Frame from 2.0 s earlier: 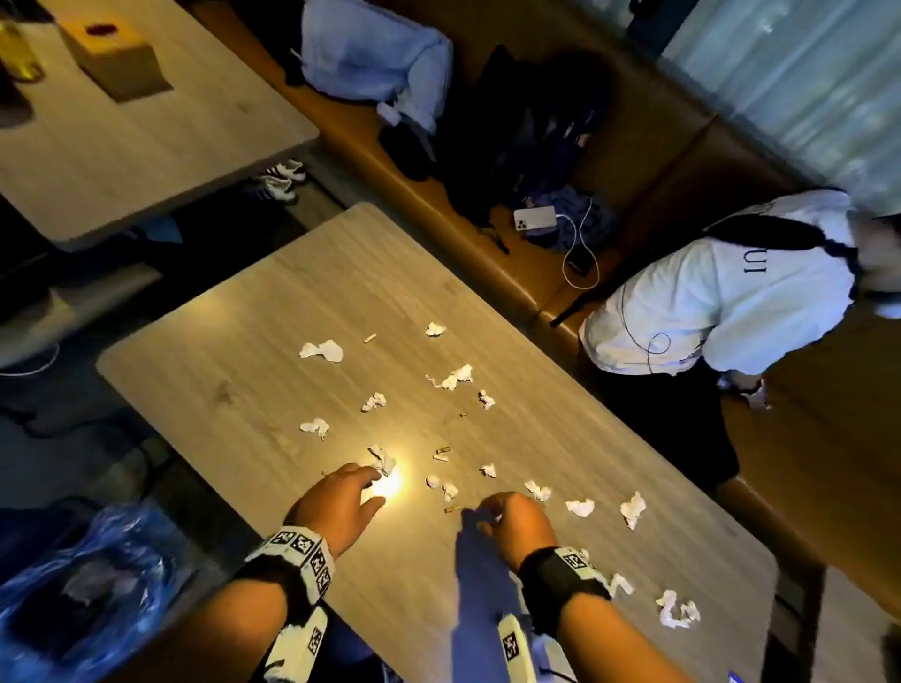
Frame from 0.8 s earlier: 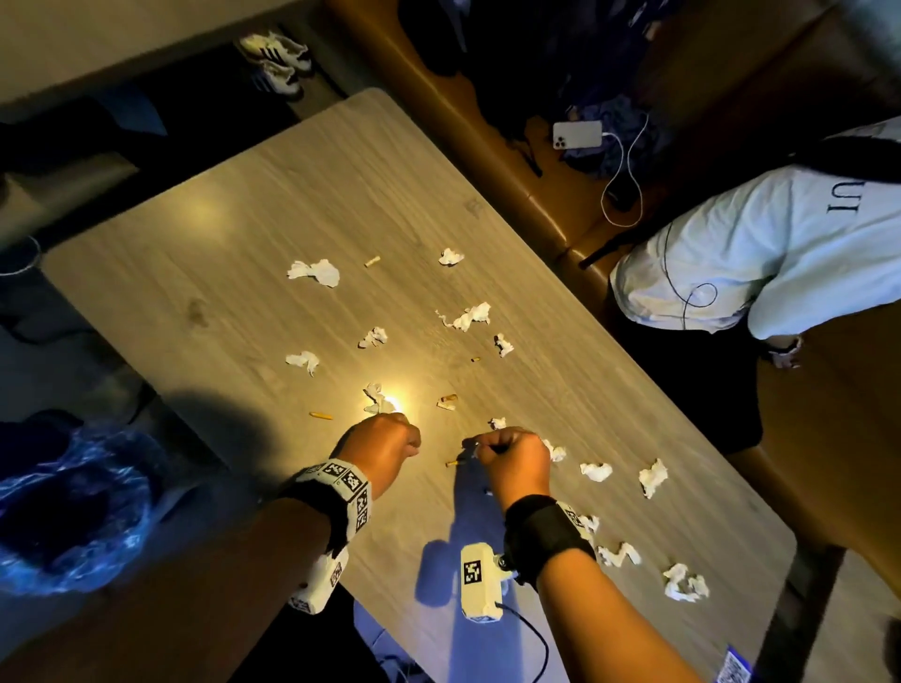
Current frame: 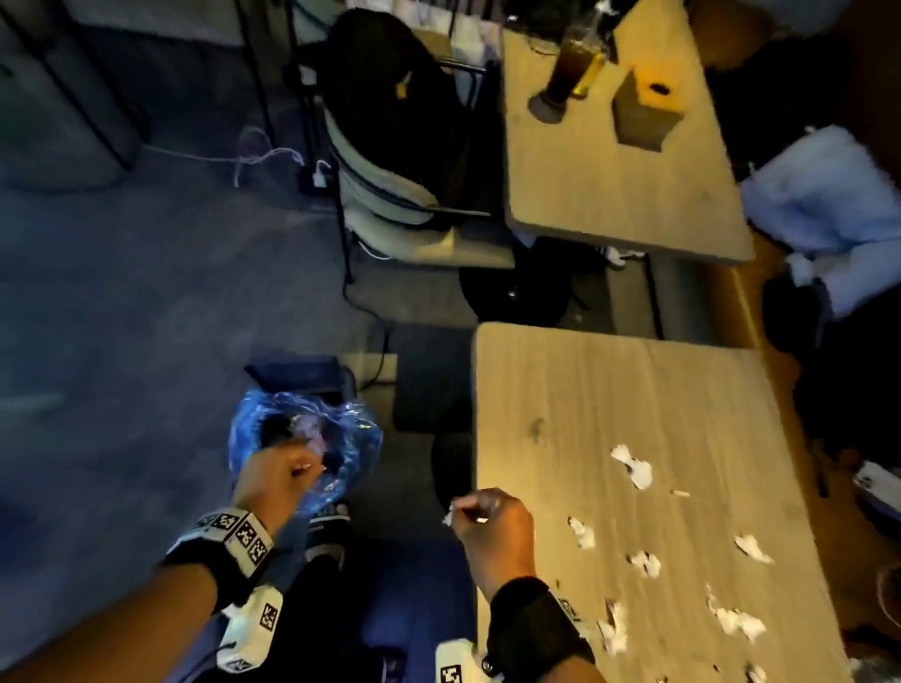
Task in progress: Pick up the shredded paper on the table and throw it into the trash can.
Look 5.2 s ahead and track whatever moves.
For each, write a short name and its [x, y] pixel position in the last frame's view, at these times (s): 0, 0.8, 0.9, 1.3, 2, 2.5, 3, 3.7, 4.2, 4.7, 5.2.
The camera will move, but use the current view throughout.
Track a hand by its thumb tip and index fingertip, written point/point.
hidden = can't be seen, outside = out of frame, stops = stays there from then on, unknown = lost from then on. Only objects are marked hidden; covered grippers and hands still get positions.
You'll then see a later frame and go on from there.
small white paper scrap: [450, 517] [331, 454] [327, 455] hidden hidden hidden hidden hidden hidden hidden hidden
elongated crumpled paper scrap: [614, 627] [614, 627] [614, 627] [614, 627] [614, 627] [605, 621] [607, 614] [557, 544] [354, 458] [313, 448] hidden
left hand: [322, 468]/[311, 481] [282, 463]/[280, 456] [279, 463]/[276, 459] [294, 446]/[295, 442] [493, 488]/[500, 472] [601, 564]/[594, 519] [597, 537]/[586, 537] [458, 508]/[464, 505] [294, 448]/[292, 457] [268, 459]/[270, 448] [289, 444]/[290, 447]
right hand: [453, 518]/[450, 512] [330, 437]/[326, 436] [327, 442]/[324, 439] [336, 467]/[333, 461] [552, 564]/[549, 553] [612, 635]/[611, 625] [617, 623]/[607, 621] [554, 541]/[546, 549] [355, 459]/[349, 462] [314, 449]/[315, 445] [334, 464]/[333, 455]

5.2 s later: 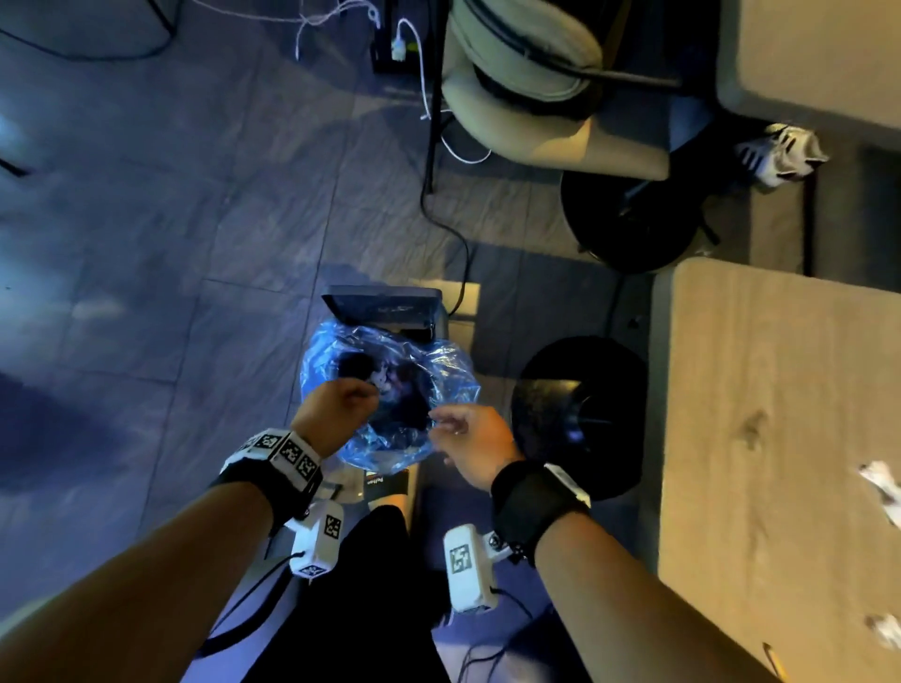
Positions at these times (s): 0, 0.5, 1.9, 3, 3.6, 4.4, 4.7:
large two-lobed paper scrap: [884, 490] [884, 490] [874, 518] [488, 422] hidden hidden hidden
crinkled white paper wad: [886, 631] [886, 631] [880, 626] [584, 438] [406, 389] hidden hidden
left hand: [377, 401]/[378, 404] [566, 497]/[580, 495] [853, 501]/[862, 501] [486, 424]/[484, 429] [358, 391]/[367, 385] [413, 397]/[419, 389] [598, 451]/[600, 440]
right hand: [435, 433]/[432, 419] [733, 577]/[722, 554] outside/[891, 637] [599, 439]/[588, 454] [415, 387]/[409, 399] [457, 418]/[450, 404] [737, 542]/[725, 501]

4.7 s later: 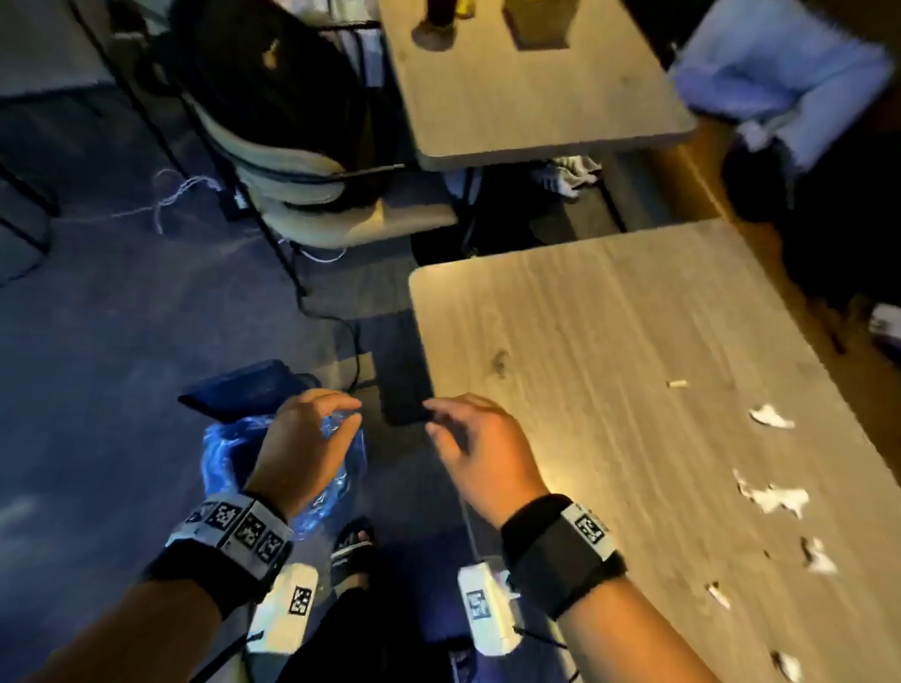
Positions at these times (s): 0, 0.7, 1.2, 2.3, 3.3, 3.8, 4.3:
pointed white paper wad: [770, 417] [770, 417] [770, 417] [598, 424] [247, 459] hidden hidden
long ragged paper scrap: [776, 499] [744, 488] [711, 485] [730, 487] [309, 451] hidden hidden
left hand: [362, 417]/[367, 410] [676, 512]/[682, 486] [754, 446]/[795, 418] [610, 428]/[596, 426] [247, 464]/[251, 467] [246, 493]/[249, 489] [291, 459]/[293, 455]
right hand: [444, 433]/[434, 410] [780, 507]/[780, 497] [755, 519]/[751, 518] [762, 514]/[755, 512] [292, 437]/[290, 438] [287, 454]/[285, 464] [317, 445]/[318, 451]

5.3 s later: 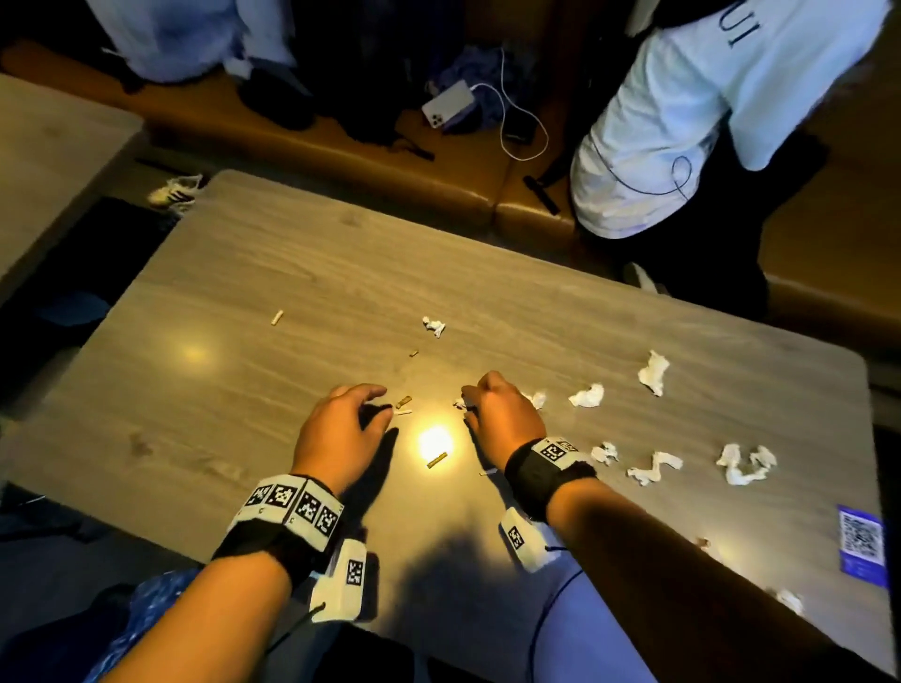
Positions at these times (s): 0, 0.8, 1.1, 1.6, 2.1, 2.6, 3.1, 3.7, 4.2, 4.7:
small crumpled paper scrap: [434, 327] [444, 330] [426, 331] [264, 455] outside outside hidden hidden hidden hidden
small crumpled paper wad: [460, 404] hidden hidden [377, 405] [109, 627] [106, 678] hidden hidden hidden hidden
left hand: [389, 411]/[385, 391] [436, 335]/[436, 338] [422, 341]/[420, 345] [280, 459]/[275, 476] outside outside outside [91, 640]/[90, 632] [303, 492]/[301, 486] [524, 418]/[522, 389]
right hand: [472, 415]/[468, 404] [473, 406]/[464, 402] [468, 400]/[461, 398] [389, 405]/[388, 411] [124, 629]/[110, 641] [112, 678]/[117, 679] [142, 674]/[148, 668] [109, 593]/[106, 590] [441, 453]/[433, 434] [537, 466]/[541, 465]

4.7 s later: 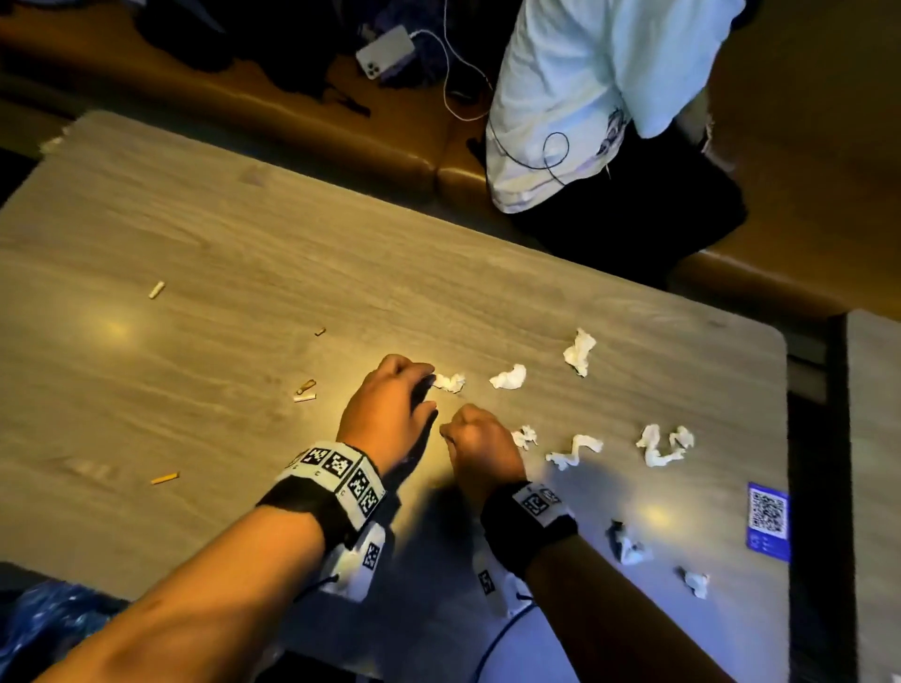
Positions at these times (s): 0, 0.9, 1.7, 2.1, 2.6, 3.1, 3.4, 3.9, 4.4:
twisted white paper scrap: [448, 382] [390, 413] outside outside hidden hidden hidden hidden hidden
left hand: [436, 402]/[436, 371] [380, 417]/[392, 414] outside outside outside outside outside [162, 496]/[157, 490] [423, 443]/[431, 414]
right hand: [451, 453]/[455, 452] [478, 421]/[467, 424] outside outside [16, 679]/[24, 672] outside outside [271, 469]/[270, 448] [537, 463]/[518, 459]

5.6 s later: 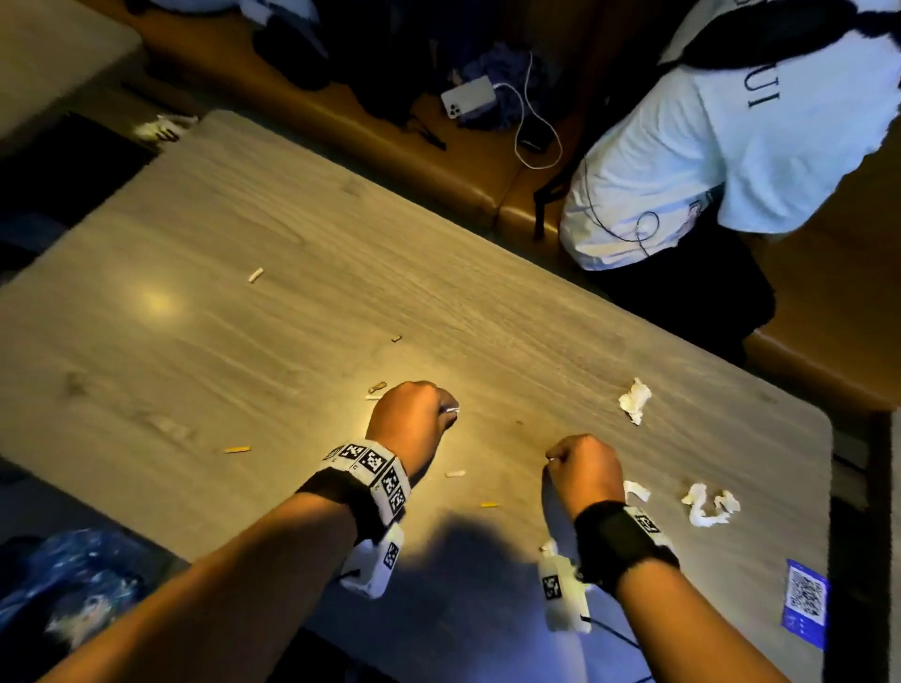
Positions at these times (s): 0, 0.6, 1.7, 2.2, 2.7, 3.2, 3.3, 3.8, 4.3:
curved white paper wad: [452, 410] outside [3, 677] hidden hidden hidden hidden hidden hidden
small crinkled paper scrap: [549, 458] [4, 429] outside hidden hidden hidden hidden hidden hidden
small rounded paper scrap: [549, 548] hidden hidden hidden hidden hidden hidden hidden [606, 572]
left hand: [447, 412]/[437, 422] outside [22, 669]/[11, 666] outside [44, 558]/[37, 525] [386, 502]/[385, 437] [418, 510]/[418, 445] [586, 513]/[616, 484] [613, 510]/[620, 498]
right hand: [551, 463]/[539, 462] [133, 421]/[97, 431] [22, 628]/[18, 628] outside [134, 524]/[123, 495] [504, 535]/[514, 484] [526, 549]/[534, 500] [570, 586]/[564, 578] [617, 612]/[610, 597]

